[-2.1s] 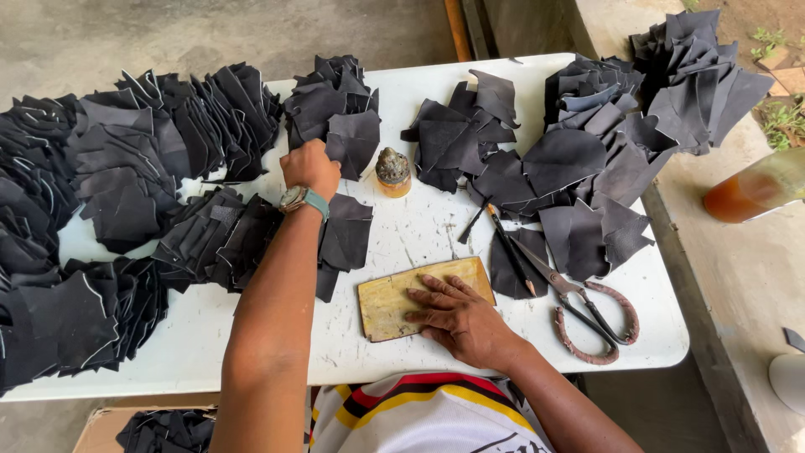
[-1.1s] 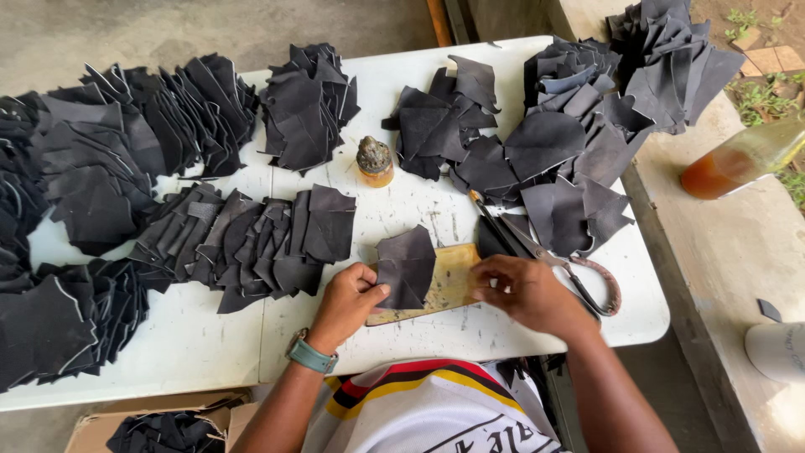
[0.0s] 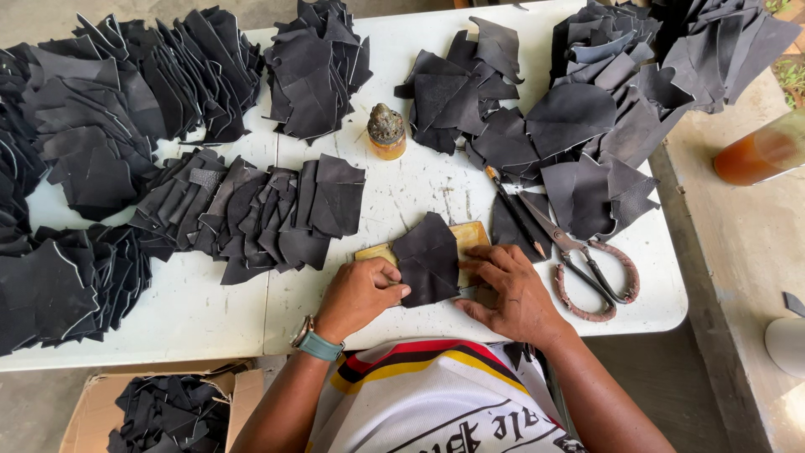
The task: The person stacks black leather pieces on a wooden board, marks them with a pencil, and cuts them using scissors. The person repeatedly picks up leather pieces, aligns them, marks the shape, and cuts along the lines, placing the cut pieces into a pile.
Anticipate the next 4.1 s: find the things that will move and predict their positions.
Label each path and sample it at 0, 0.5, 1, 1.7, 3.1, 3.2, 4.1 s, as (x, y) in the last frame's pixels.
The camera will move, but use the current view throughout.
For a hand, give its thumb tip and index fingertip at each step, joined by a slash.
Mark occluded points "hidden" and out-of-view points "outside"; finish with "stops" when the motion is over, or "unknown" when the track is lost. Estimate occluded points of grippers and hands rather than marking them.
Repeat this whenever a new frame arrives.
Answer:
angular black leather piece: (426, 259) (433, 258) (436, 255) (434, 257) (441, 257) stops
left hand: (406, 290)/(395, 283) (410, 283)/(403, 263) (409, 284)/(404, 264) (408, 285)/(403, 262) (398, 273)/(403, 259) (396, 269)/(400, 257) (417, 284)/(425, 260)
right hand: (461, 304)/(464, 267) (463, 303)/(469, 278) (466, 305)/(468, 274) (463, 304)/(466, 278) (473, 299)/(478, 278) (479, 289)/(483, 276) (444, 320)/(436, 288)

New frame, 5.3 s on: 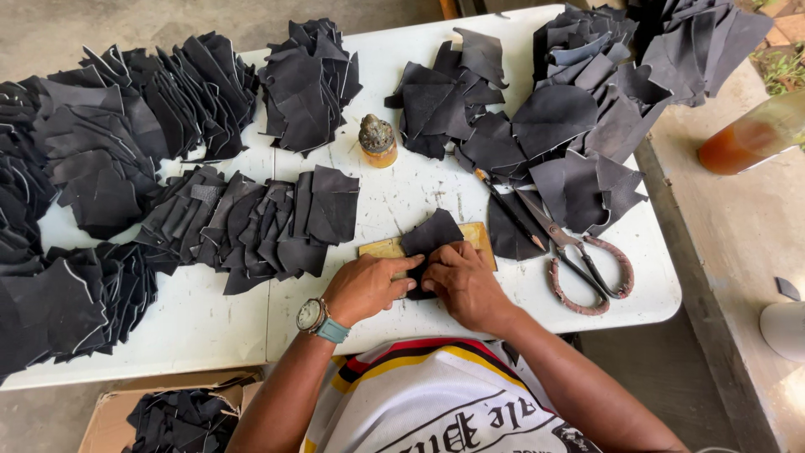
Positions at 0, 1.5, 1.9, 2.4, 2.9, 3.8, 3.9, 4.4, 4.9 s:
left hand: (413, 284)/(422, 259) (408, 284)/(416, 258) (410, 286)/(418, 262) (408, 286)/(418, 261) (411, 287)/(418, 262) (405, 284)/(406, 261) (407, 280)/(408, 264) (386, 269)/(390, 258) (396, 279)/(387, 266)
right hand: (429, 286)/(425, 283) (430, 300)/(423, 299) (431, 287)/(425, 284) (433, 295)/(426, 293) (432, 303)/(425, 301) (436, 319)/(425, 279) (432, 324)/(420, 293) (455, 300)/(448, 271) (470, 295)/(453, 258)

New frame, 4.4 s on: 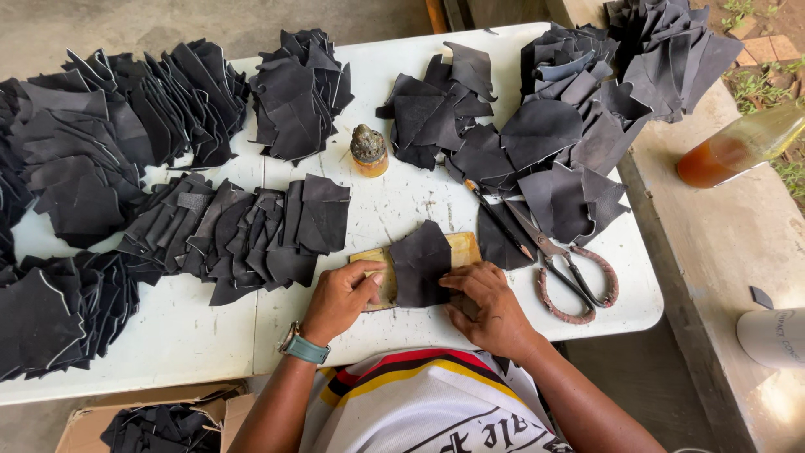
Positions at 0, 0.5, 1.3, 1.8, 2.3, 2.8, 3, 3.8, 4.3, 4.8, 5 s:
angular black leather piece: (420, 264) (420, 264) (415, 258) (436, 241) (425, 179) (417, 157) (421, 157) (434, 183) (439, 207) (440, 216) (406, 250)
large scissors with wrapped handles: (553, 253) (553, 253) (550, 248) (572, 256) (501, 260) (471, 269) (470, 267) (475, 257) (479, 256) (477, 250) (547, 241)
left hand: (379, 278)/(384, 267) (389, 289)/(380, 275) (391, 270)/(370, 248) (408, 242)/(397, 207) (430, 212)/(423, 189) (434, 189)/(421, 148) (436, 192)/(425, 150) (450, 215)/(442, 176) (459, 235)/(454, 184) (457, 247)/(450, 198) (413, 260)/(414, 224)
right hand: (449, 311)/(443, 282) (463, 306)/(448, 269) (544, 268)/(549, 242) (581, 295)/(591, 265) (472, 274)/(478, 277) (440, 276)/(456, 272) (441, 274)/(458, 276) (448, 267)/(460, 267) (450, 267)/(449, 262) (458, 268)/(455, 261) (528, 261)/(550, 257)

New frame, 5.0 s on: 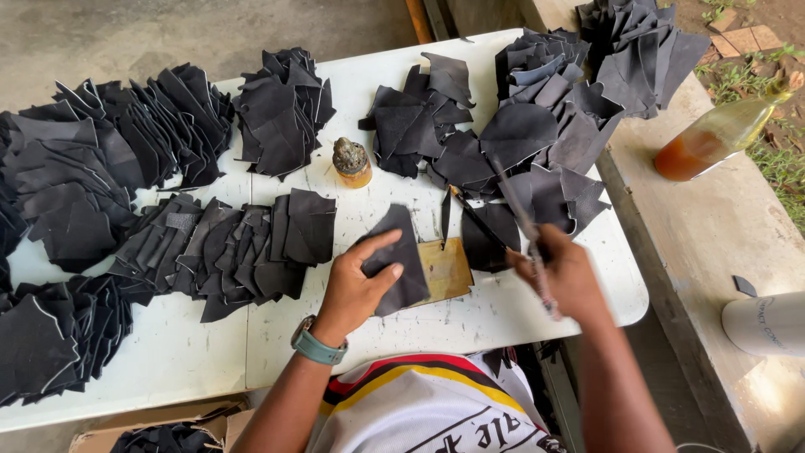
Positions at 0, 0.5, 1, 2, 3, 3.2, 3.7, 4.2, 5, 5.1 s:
angular black leather piece: (392, 258) (394, 273) (393, 273) (397, 275) (399, 273) (398, 274) (397, 276) (395, 277) (402, 266) (402, 266)
squarish black leather template: (489, 238) (489, 238) (489, 238) (489, 238) (469, 236) (468, 237) (493, 219) (451, 265) (445, 269) (445, 269)
large scissors with wrapped handles: (530, 242) (564, 244) stops
black pencil: (482, 223) (482, 223) (482, 223) (476, 208) (463, 205) (465, 206) (451, 218) stops
left hand: (400, 267)/(399, 232) (398, 281)/(388, 246) (398, 281)/(385, 249) (402, 284)/(394, 254) (402, 284)/(393, 252) (402, 284)/(393, 253) (401, 287)/(393, 255) (400, 291)/(389, 240) (442, 322)/(449, 255) (443, 323)/(449, 255)
right hand: (516, 262)/(537, 257) (494, 244)/(486, 236) (518, 293)/(503, 279) (489, 248)/(498, 230) (477, 245)/(491, 213) (481, 252)/(504, 219) (506, 217)/(518, 185) (472, 245)/(471, 239) (489, 234)/(479, 221) (490, 233)/(479, 221)

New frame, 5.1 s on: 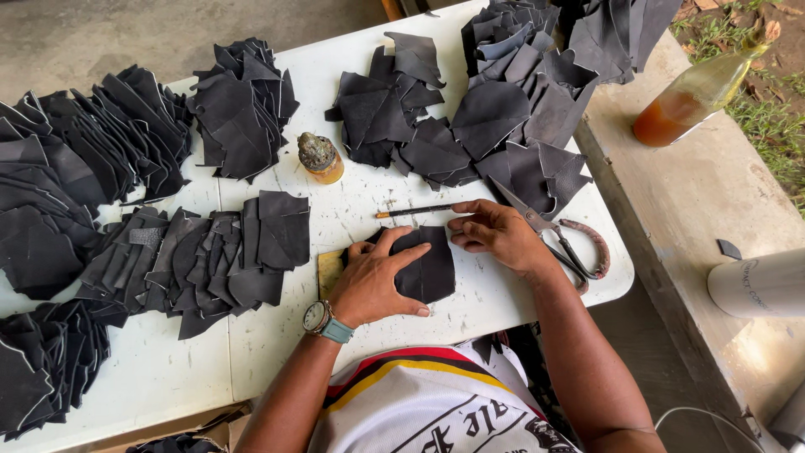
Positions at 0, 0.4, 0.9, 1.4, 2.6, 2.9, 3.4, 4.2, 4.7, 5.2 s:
angular black leather piece: (379, 264) (375, 266) (365, 274) (336, 267) (343, 273) (376, 273) stops
left hand: (425, 319)/(426, 249) (420, 321)/(419, 250) (369, 273)/(353, 250) (401, 304)/(388, 246) (346, 282)/(310, 253) (364, 270)/(363, 256) (374, 284)/(375, 245) (373, 278)/(373, 240) (354, 270)/(348, 235) (367, 325)/(357, 279)
right hand: (467, 223)/(456, 211) (433, 276)/(418, 249) (416, 294)/(405, 263) (469, 229)/(463, 214) (414, 296)/(408, 267) (415, 298)/(409, 267) (417, 297)/(410, 266) (397, 302)/(395, 256) stops

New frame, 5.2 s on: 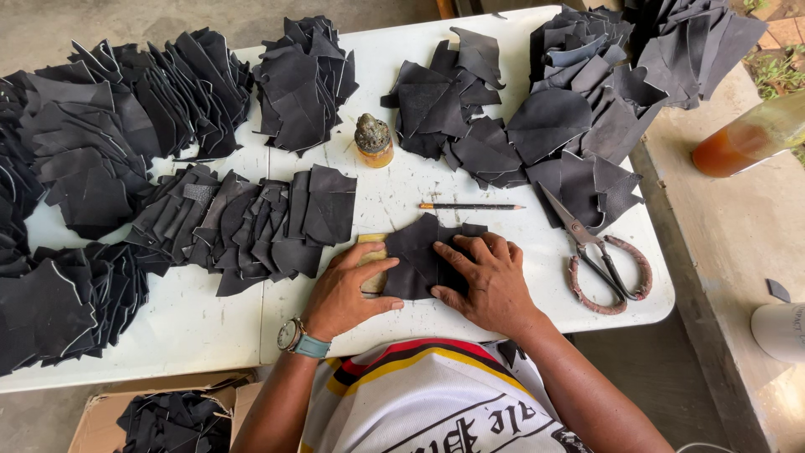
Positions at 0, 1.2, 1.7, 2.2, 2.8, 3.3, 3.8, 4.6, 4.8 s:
black pencil: (472, 206) (472, 206) (472, 206) (472, 206) (470, 208) (488, 183) (450, 207) (446, 232) (445, 232)
left hand: (400, 308)/(395, 262) (389, 283)/(391, 249) (417, 290)/(420, 271) (416, 288)/(421, 258) (429, 283)/(426, 268) (429, 279)/(427, 260) stops
right hand: (432, 293)/(438, 245) (434, 289)/(438, 246) (434, 288)/(437, 244) (431, 288)/(436, 244) (488, 218)/(484, 199) (474, 216)/(476, 204) (440, 228)/(444, 213) (435, 253)/(439, 235) (435, 254)/(439, 239)

